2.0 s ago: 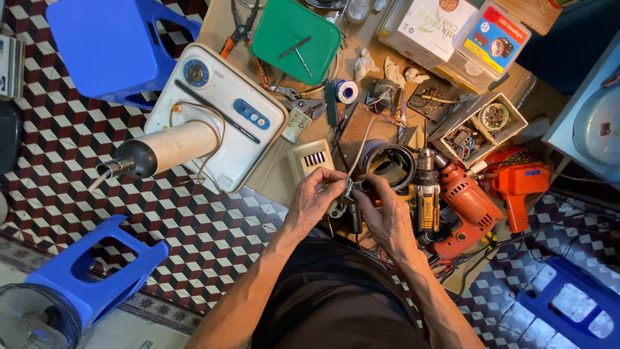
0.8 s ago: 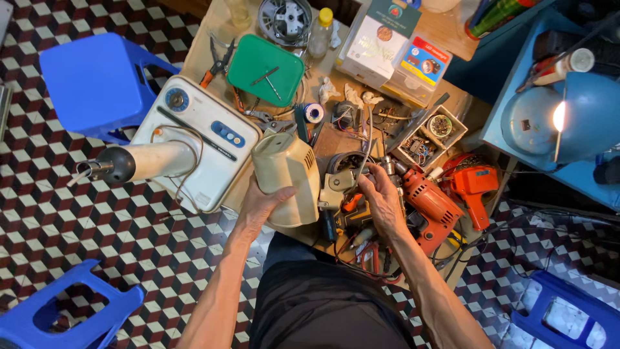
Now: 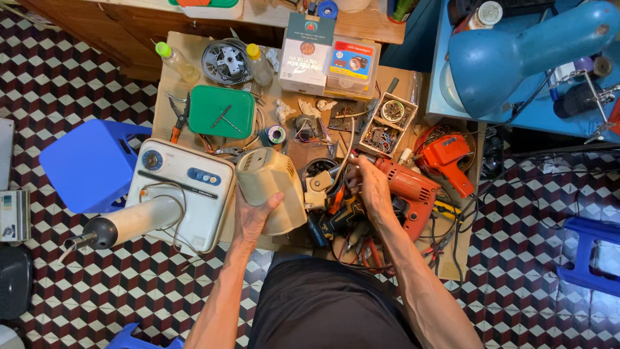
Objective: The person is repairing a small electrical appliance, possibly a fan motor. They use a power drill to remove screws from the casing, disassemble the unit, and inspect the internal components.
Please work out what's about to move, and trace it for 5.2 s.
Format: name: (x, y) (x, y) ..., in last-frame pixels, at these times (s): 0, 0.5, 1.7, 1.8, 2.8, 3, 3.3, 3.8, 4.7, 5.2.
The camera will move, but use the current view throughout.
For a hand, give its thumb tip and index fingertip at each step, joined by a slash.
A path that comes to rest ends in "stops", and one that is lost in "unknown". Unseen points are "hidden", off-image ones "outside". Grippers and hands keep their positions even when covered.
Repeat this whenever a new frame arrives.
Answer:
beige fan motor housing with bracket: (274, 190) (271, 191) (265, 187) (264, 187) (262, 184) (263, 184) (272, 187) (270, 173) (331, 78) (305, 94)
red-orange corded power drill: (409, 185) (405, 180) (394, 238) (396, 236) (372, 222) (402, 232) (408, 216) (397, 182) stops
left hand: (280, 197)/(257, 173) (284, 199)/(257, 176) (279, 197)/(249, 168) (277, 196)/(247, 167) (274, 191)/(248, 164) (272, 190)/(253, 164) (270, 183)/(261, 168) (267, 172)/(253, 151) (314, 71)/(300, 57) (288, 79)/(283, 71)
right hand: (365, 160)/(350, 164) (418, 195)/(441, 202) (383, 251)/(399, 237) (379, 249)/(400, 234) (358, 236)/(386, 213) (395, 241)/(410, 226) (421, 222)/(415, 214) (414, 189)/(420, 187) (354, 100)/(376, 80) (323, 127)/(335, 112)

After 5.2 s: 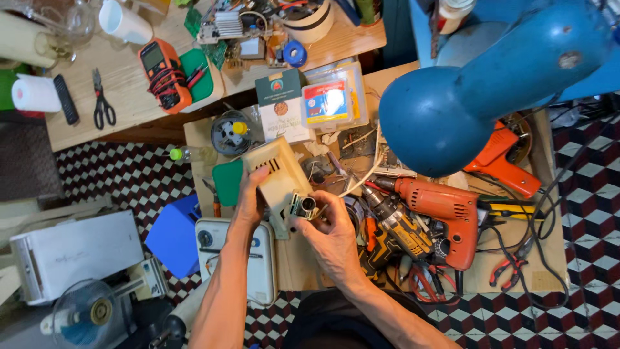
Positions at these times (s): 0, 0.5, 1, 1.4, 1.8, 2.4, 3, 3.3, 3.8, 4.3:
beige fan motor housing with bracket: (280, 181) (283, 187) (276, 195) (270, 206) (272, 211) (264, 218) (243, 258) (261, 261) (264, 268) (265, 265)
red-orange corded power drill: (438, 204) (438, 204) (438, 204) (438, 204) (438, 204) (438, 204) (438, 204) (438, 204) (431, 203) (445, 224)
left hand: (263, 169)/(265, 152) (264, 179)/(267, 162) (257, 192)/(262, 178) (252, 211)/(251, 195) (252, 219)/(255, 207) (252, 221)/(242, 210) (222, 265)/(240, 243) (242, 268)/(255, 244) (249, 269)/(257, 246) (257, 271)/(257, 246)
right hand: (296, 222)/(310, 196) (296, 225)/(302, 205) (296, 226)/(299, 208) (293, 228)/(293, 210) (289, 230)/(290, 213) (293, 229)/(296, 214) (317, 232)/(310, 229) (334, 228)/(328, 224) (434, 243)/(445, 237) (433, 264)/(435, 257)

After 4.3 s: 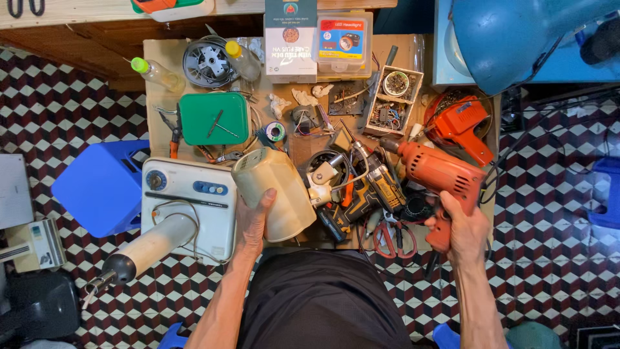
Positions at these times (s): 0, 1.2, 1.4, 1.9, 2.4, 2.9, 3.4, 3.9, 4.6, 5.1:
red-orange corded power drill: (442, 173) (384, 222) (384, 221) (380, 222) (374, 219) (371, 218) (373, 216) (371, 214) (373, 209) (380, 205)
left hand: (272, 194)/(260, 176) (278, 206)/(254, 180) (278, 206)/(255, 181) (279, 205)/(256, 182) (280, 205)/(257, 178) (286, 211)/(265, 181) stops
right hand: (446, 196)/(442, 194) (366, 246)/(396, 216) (366, 245)/(395, 217) (363, 246)/(393, 215) (354, 240)/(386, 208) (347, 233)/(377, 201) (346, 228)/(380, 201) (343, 224)/(376, 194) (343, 220)/(380, 192) (352, 222)/(389, 194)

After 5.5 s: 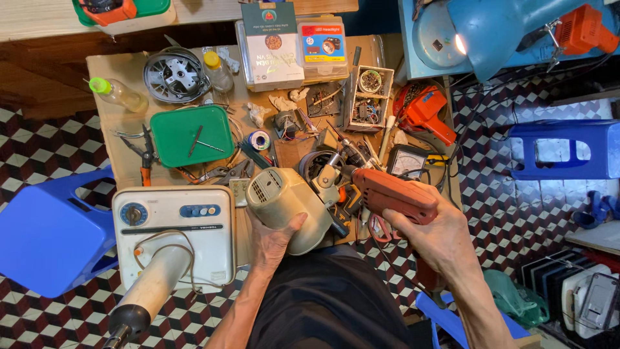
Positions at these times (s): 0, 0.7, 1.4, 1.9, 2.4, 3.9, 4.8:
beige fan motor housing with bracket: (290, 209) (304, 220) (305, 223) (313, 226) (319, 226) (326, 223) (329, 224)
red-orange corded power drill: (394, 195) (402, 200) (403, 191) (402, 189) (401, 190) (391, 200) (382, 191)
left hand: (303, 219)/(266, 195) (298, 226)/(289, 206) (271, 229)/(284, 221) (320, 182)/(301, 193) (334, 180)/(330, 146) (335, 172)/(328, 145) (326, 178)/(328, 150)
right hand: (389, 215)/(403, 188) (400, 220)/(411, 192) (404, 211)/(412, 185) (404, 208)/(413, 183) (400, 210)/(408, 184) (385, 224)/(405, 191) (371, 211)/(398, 177)

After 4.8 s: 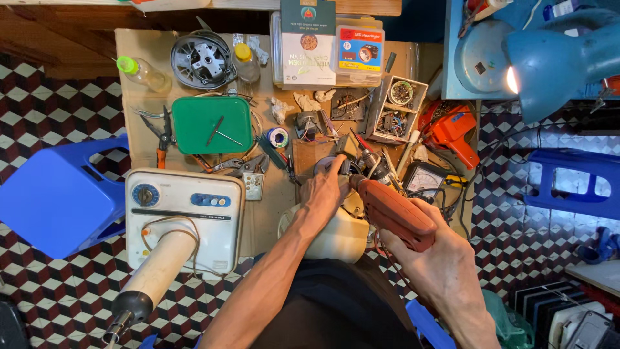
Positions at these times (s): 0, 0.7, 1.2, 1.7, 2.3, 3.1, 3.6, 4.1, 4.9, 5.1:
red-orange corded power drill: (396, 213) (398, 208) (401, 207) (402, 212) (402, 215) (401, 214) (399, 212) (394, 200) (397, 193) (402, 201)
left hand: (335, 184)/(340, 156) (334, 182)/(341, 156) (347, 180)/(342, 157) (347, 178)/(342, 155) (348, 179)/(341, 156) (348, 177)/(341, 157) (347, 177)/(341, 157) (355, 188)/(340, 156) stops
right hand: (382, 234)/(414, 201) (385, 226)/(415, 197) (391, 229)/(417, 199) (392, 236)/(420, 206) (394, 240)/(419, 207) (393, 240)/(415, 204) (391, 237)/(417, 201) (382, 217)/(406, 188) (387, 214)/(411, 183) (391, 221)/(416, 186)

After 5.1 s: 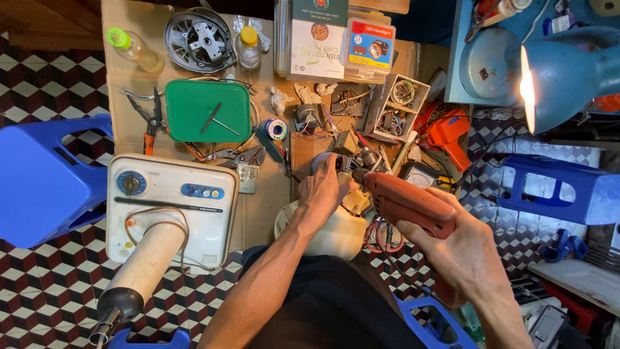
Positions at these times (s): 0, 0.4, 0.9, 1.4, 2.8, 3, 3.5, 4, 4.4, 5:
red-orange corded power drill: (410, 204) (410, 212) (408, 209) (400, 191) (394, 178) (399, 181) (411, 210) (409, 211) (406, 208) (410, 206)
left hand: (357, 186)/(333, 154) (351, 183)/(331, 151) (334, 181)/(330, 148) (350, 182)/(331, 151) (358, 181)/(327, 156) (359, 181)/(326, 155) (353, 177)/(326, 158) (338, 180)/(326, 157) (344, 179)/(326, 157) (334, 175)/(324, 157)
right hand: (400, 224)/(423, 189) (401, 233)/(427, 204) (399, 229)/(423, 197) (391, 212)/(410, 173) (382, 195)/(398, 167) (394, 202)/(411, 167) (405, 236)/(432, 201) (402, 235)/(428, 200) (394, 229)/(418, 193) (399, 225)/(422, 195)

